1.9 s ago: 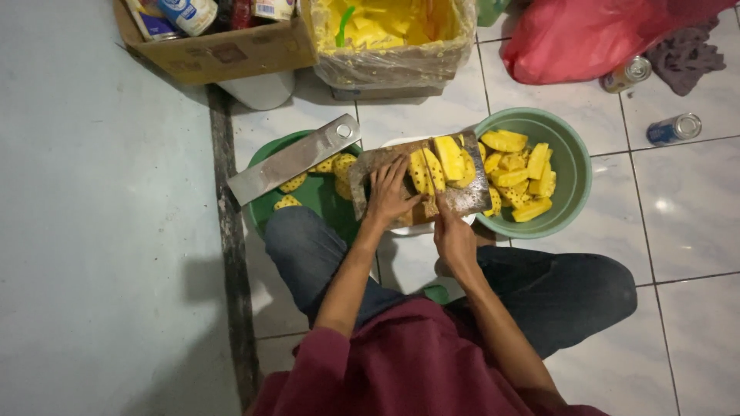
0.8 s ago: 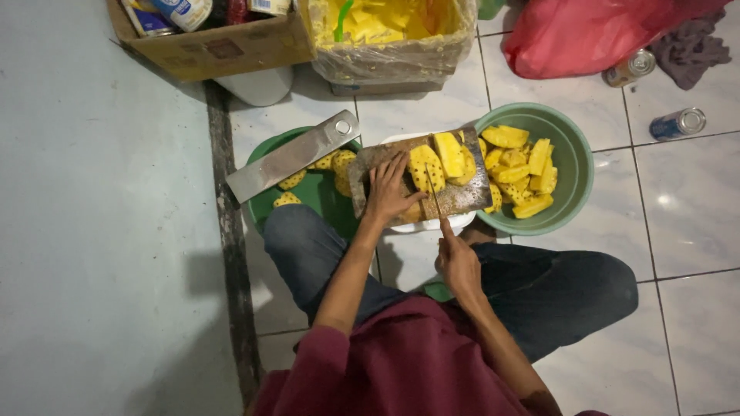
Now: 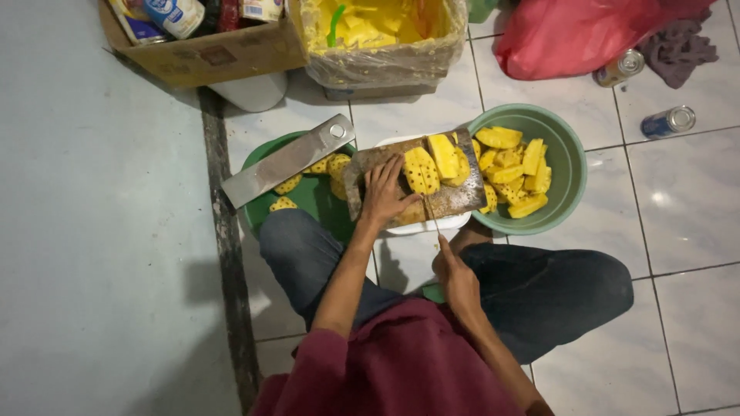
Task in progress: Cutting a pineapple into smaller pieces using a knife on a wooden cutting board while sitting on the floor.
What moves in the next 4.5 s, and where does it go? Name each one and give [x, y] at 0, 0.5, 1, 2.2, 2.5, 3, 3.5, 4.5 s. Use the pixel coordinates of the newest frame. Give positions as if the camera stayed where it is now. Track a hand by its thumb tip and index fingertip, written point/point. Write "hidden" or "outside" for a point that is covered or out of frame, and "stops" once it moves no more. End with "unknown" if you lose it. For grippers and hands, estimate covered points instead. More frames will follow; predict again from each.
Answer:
red-handled knife: [438, 231] [442, 220] [439, 214] [450, 235] [438, 219] [430, 190] [439, 224] [437, 218]
right hand: [446, 266]/[440, 235] [446, 250]/[444, 223] [439, 239]/[438, 212] [453, 271]/[453, 240] [440, 247]/[439, 221] [433, 216]/[428, 184] [446, 257]/[440, 226] [441, 245]/[438, 219]

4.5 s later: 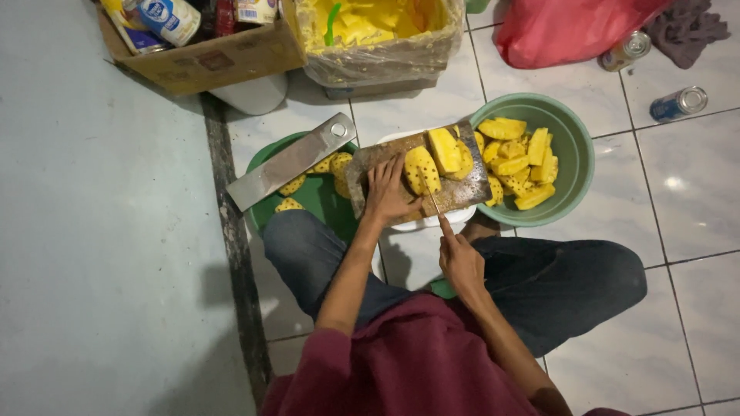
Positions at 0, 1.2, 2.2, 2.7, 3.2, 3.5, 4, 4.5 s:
red-handled knife: [439, 214] [432, 190] [438, 216] [433, 200] [438, 205] stops
left hand: [420, 200]/[405, 151] [422, 196]/[414, 164] stops
right hand: [445, 241]/[440, 215] [433, 213]/[430, 188] [444, 247]/[442, 219] [435, 221]/[432, 197] [441, 232]/[440, 206] [441, 238]/[441, 208] [438, 224]/[435, 198] [441, 232]/[438, 205]

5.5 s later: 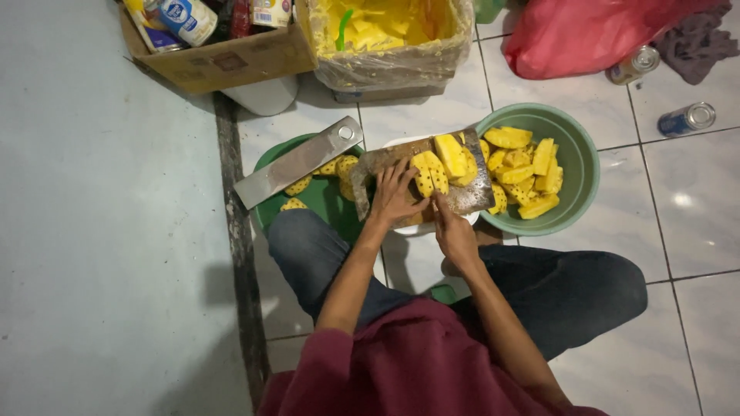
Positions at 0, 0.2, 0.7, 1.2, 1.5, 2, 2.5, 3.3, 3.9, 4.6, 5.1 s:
red-handled knife: [436, 198] [436, 196] [436, 199] [436, 198] [435, 197] [435, 197] [437, 192] [433, 203] [433, 204] [423, 217] [425, 211]
peeled pineapple piece with dark eyes: [430, 174] [430, 174] [431, 180] [430, 179] [429, 178] [424, 174] [425, 173] [426, 174] [423, 175] [413, 180] [418, 179]
left hand: [431, 199]/[419, 169] [429, 199]/[418, 171] [428, 205]/[420, 176] [426, 205]/[418, 173] [428, 204]/[416, 170] [429, 201]/[414, 167] [429, 200]/[415, 166] [427, 201]/[418, 165] [427, 200]/[422, 165] [430, 200]/[408, 153] [434, 200]/[410, 157]
right hand: [438, 217]/[436, 192] [440, 222]/[437, 193] [439, 223]/[436, 196] [439, 227]/[436, 193] [436, 228]/[437, 196] [441, 227]/[440, 198] [445, 229]/[446, 200] [441, 226]/[436, 196] [429, 224]/[443, 212] [450, 221]/[440, 186] unknown

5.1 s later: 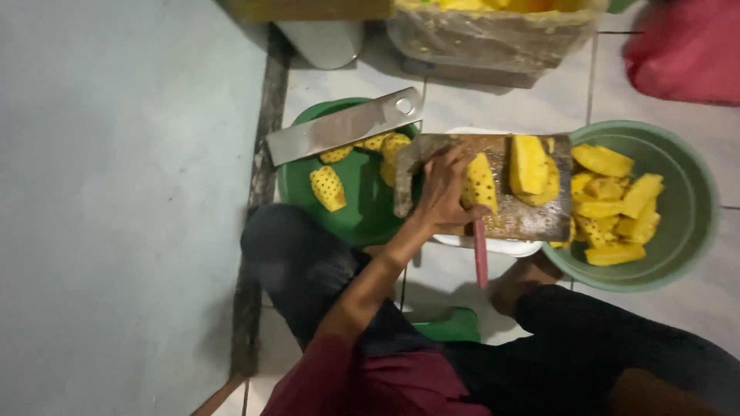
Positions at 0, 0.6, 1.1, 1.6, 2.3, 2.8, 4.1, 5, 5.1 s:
red-handled knife: [479, 224] [479, 233] [479, 237] [489, 216] [490, 222] [497, 254] [487, 210] stops
left hand: [494, 214]/[477, 154] [487, 219]/[472, 159] [474, 193]/[468, 156] [477, 205]/[465, 153] [482, 217]/[472, 153] stops

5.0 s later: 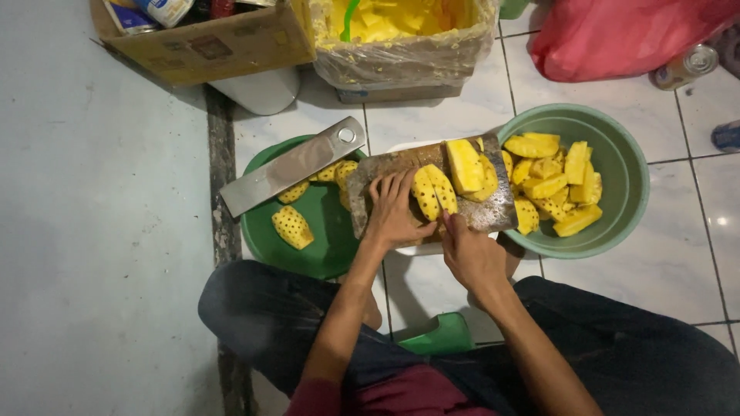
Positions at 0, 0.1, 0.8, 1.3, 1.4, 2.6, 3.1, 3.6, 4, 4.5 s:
red-handled knife: [445, 216] [445, 215] [444, 215] [444, 214] [444, 216] [460, 267] [459, 266] [448, 238] [453, 256] [460, 274]
right hand: [446, 231]/[455, 227] [446, 232]/[454, 226] [445, 235]/[455, 229] [445, 233]/[455, 230] [445, 228]/[454, 231] [465, 297]/[471, 284] [463, 301]/[472, 283] [452, 262]/[455, 253] [459, 280]/[464, 274] [462, 313]/[471, 293]

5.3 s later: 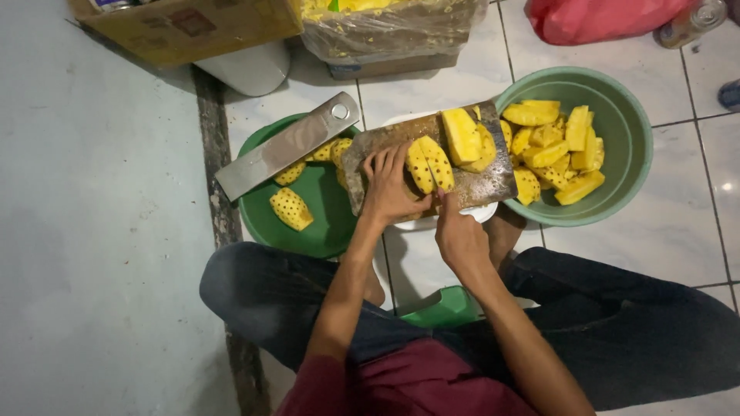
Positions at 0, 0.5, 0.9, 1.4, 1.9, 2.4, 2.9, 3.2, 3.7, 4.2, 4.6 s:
red-handled knife: [441, 194] [451, 229] [457, 242] [444, 203] [443, 201] [461, 240] [448, 202] [443, 192] [457, 236] [454, 210] [443, 194]
right hand: [441, 208]/[446, 210] [457, 253]/[462, 249] [460, 275]/[468, 257] [445, 224]/[451, 219] [447, 221]/[451, 222] [468, 269]/[474, 266] [449, 225]/[455, 219] [442, 206]/[450, 209] [461, 264]/[467, 256] [458, 232]/[460, 223] [443, 203]/[448, 210]

